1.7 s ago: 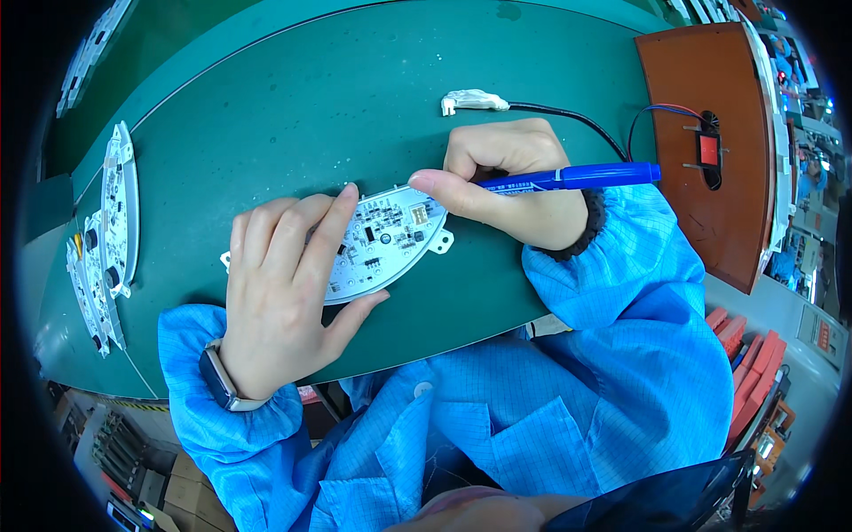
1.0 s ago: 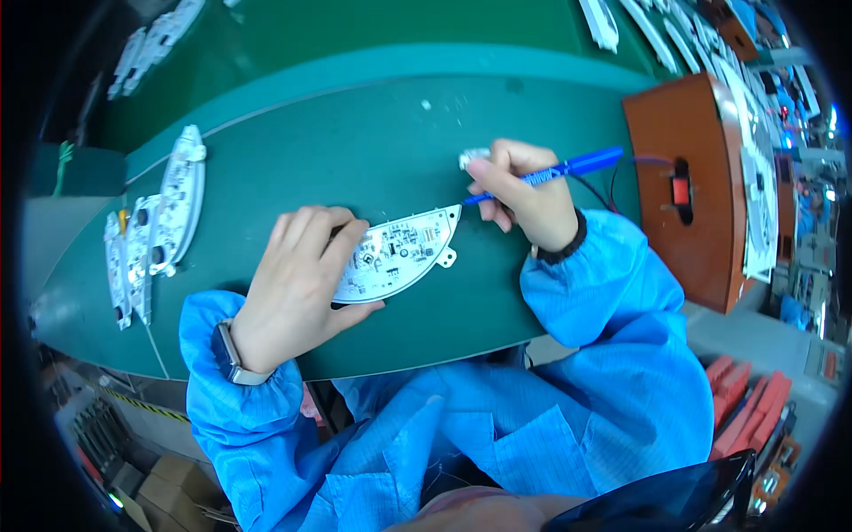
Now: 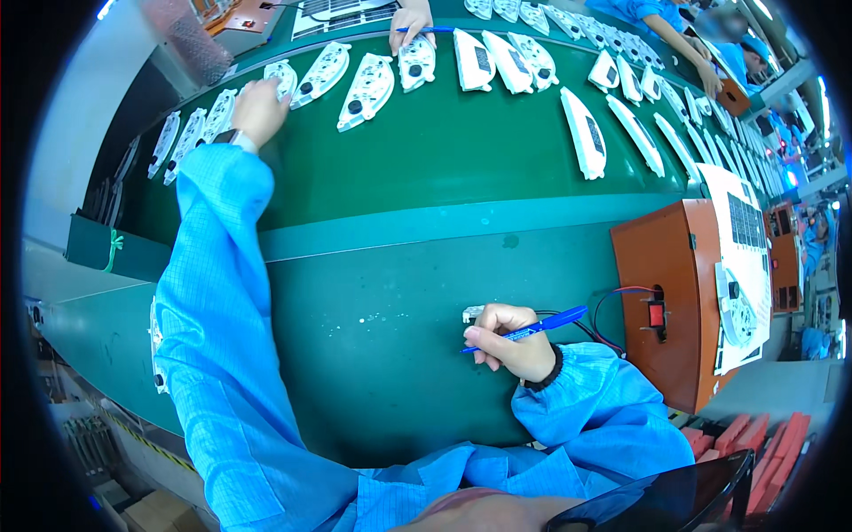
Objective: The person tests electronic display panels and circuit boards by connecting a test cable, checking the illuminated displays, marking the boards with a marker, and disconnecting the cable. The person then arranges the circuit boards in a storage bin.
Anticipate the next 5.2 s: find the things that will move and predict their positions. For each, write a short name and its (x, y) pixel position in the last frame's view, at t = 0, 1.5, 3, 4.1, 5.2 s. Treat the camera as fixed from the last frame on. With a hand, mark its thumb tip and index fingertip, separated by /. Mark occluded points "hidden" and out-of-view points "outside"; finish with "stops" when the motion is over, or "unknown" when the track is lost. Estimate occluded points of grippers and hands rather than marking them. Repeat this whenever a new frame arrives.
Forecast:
white curved display panel with circuit board: (583, 133) (377, 339) (413, 348) (426, 357) (429, 370)
blue marker pen: (527, 330) (503, 299) (496, 350) (485, 376) (487, 385)
black test cable with white connector: (474, 314) (482, 303) (466, 344) hidden hidden
left hand: (285, 98)/(278, 83) (426, 312)/(426, 299) (409, 394)/(409, 335) (379, 352)/(401, 354) (378, 359)/(401, 358)
right hand: (466, 333)/(481, 346) (481, 303)/(492, 280) (467, 347)/(466, 336) (459, 405)/(447, 343) (455, 402)/(448, 349)

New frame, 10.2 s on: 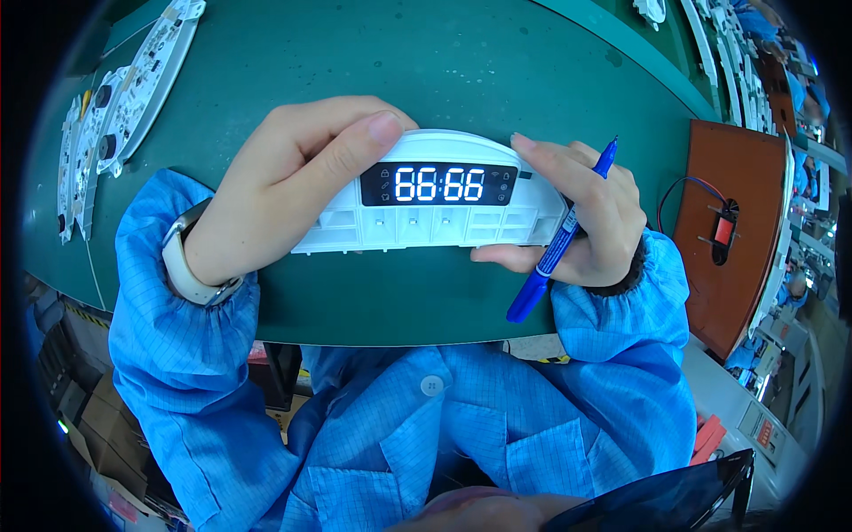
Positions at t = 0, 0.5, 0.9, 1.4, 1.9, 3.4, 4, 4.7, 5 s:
right hand: (483, 257)/(527, 139) (485, 248)/(527, 139) (484, 245)/(527, 137) (481, 247)/(525, 137) (486, 244)/(524, 136) stops

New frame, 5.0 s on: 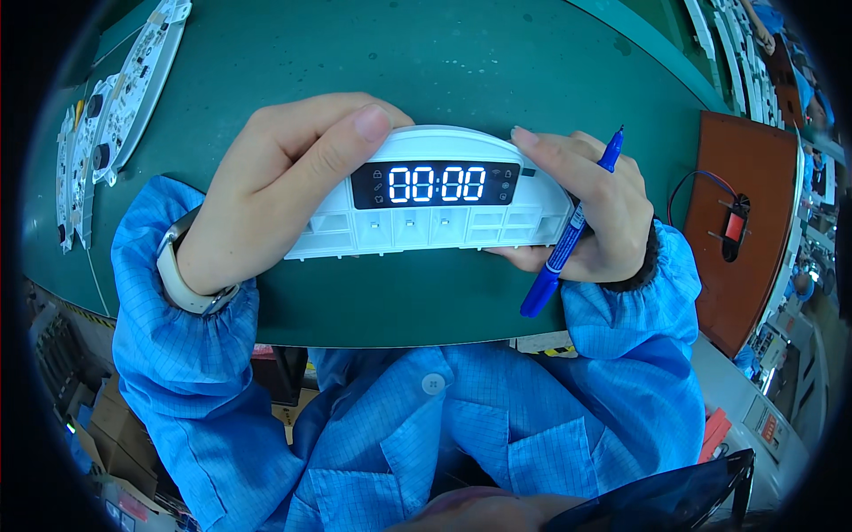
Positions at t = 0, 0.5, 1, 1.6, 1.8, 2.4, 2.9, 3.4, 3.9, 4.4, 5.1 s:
white curved display panel with circuit board: (429, 193) (432, 193) (434, 193) (435, 194) (434, 195) (434, 195) (434, 194) (434, 182) (433, 191) (447, 188) (458, 186)
blue marker pen: (574, 223) (574, 223) (574, 224) (575, 223) (574, 224) (574, 223) (574, 223) (590, 199) (577, 208) (563, 217) (682, 210)
black test cable with white connector: hidden hidden hidden hidden hidden hidden hidden (543, 150) (538, 190) (523, 182) (598, 88)
left hand: (373, 122)/(412, 144) (375, 119)/(410, 144) (376, 121)/(410, 143) (376, 121)/(409, 143) (375, 123)/(409, 144) (374, 123)/(408, 145) (371, 122)/(405, 143) (384, 223)/(363, 65) (406, 250)/(464, 134) (412, 244)/(463, 134) (407, 247)/(454, 135)
right hand: (492, 239)/(524, 134) (498, 241)/(517, 141) (500, 243)/(518, 143) (502, 243)/(516, 143) (500, 242)/(517, 141) (501, 243)/(517, 140) (502, 244)/(517, 142) (516, 219)/(542, 123) (530, 214)/(550, 179) (525, 200)/(550, 183) (662, 178)/(579, 115)

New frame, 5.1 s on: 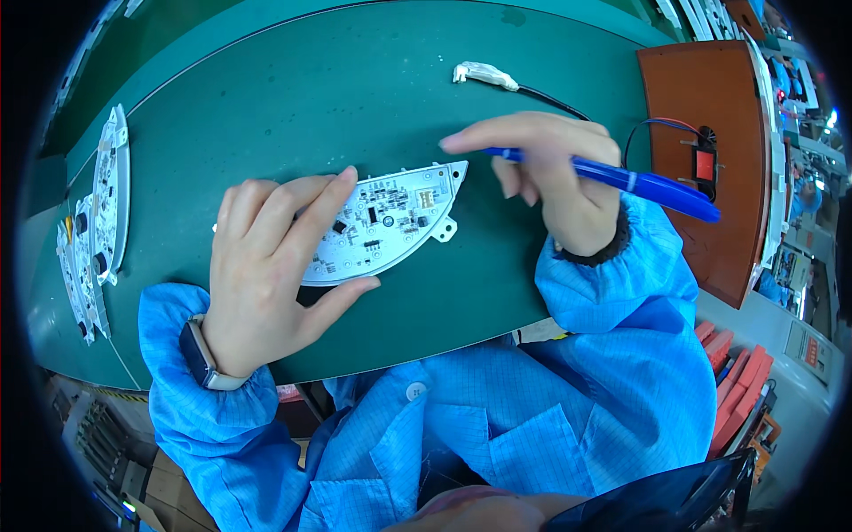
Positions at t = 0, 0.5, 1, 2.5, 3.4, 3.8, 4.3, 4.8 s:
white curved display panel with circuit board: hidden hidden hidden outside (309, 228) (318, 229) stops
blue marker pen: (599, 174) (564, 180) (558, 182) (534, 138) (473, 92) (473, 89) (482, 92) (483, 93)
black test cable with white connector: (485, 74) (485, 74) (485, 74) (485, 74) (448, 76) (452, 74) stops
left hand: (352, 280)/(352, 176) (352, 286)/(348, 175) (350, 289)/(345, 177) outside (300, 205)/(301, 184) unknown
right hand: (544, 152)/(466, 112) (442, 180)/(467, 188) (437, 180)/(465, 190) (421, 123)/(455, 147) (430, 77)/(451, 50) (435, 76)/(448, 56) (443, 76)/(455, 60) (444, 77)/(456, 62)

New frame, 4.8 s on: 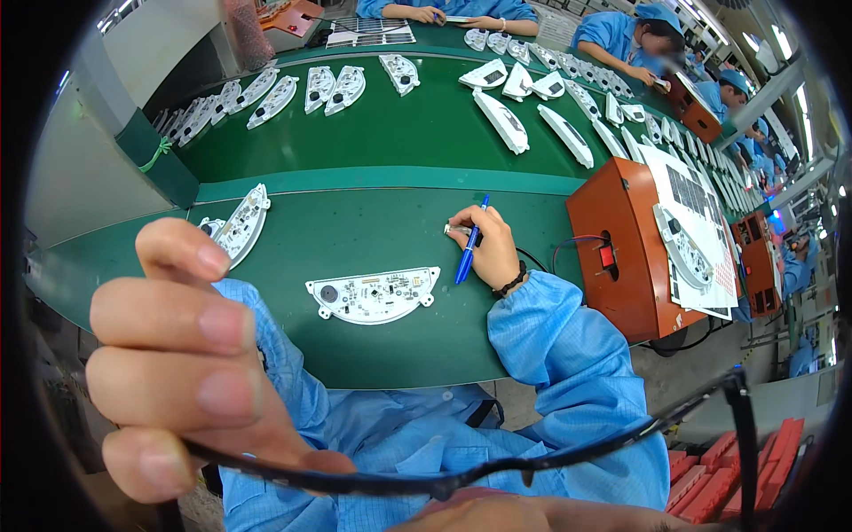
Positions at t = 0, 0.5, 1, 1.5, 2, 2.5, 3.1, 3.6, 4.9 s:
white curved display panel with circuit board: (374, 295) (374, 295) (374, 295) (374, 295) (374, 295) (374, 295) (374, 295) (374, 295) (399, 287)
black test cable with white connector: (457, 230) (457, 230) (458, 230) (459, 230) (462, 232) (462, 232) (465, 233) (464, 233) (447, 252)
black sunglasses: (446, 485) (470, 359) (479, 363) (492, 393) (505, 399) (513, 395) (495, 470) hidden hidden
left hand: (375, 470)/(184, 480) (342, 359)/(229, 337) (365, 369)/(244, 344) (326, 410)/(244, 371) (364, 398)/(255, 375) (317, 406)/(264, 381) (292, 464)/(280, 449) (386, 482)/(265, 526) (388, 317)/(404, 266)

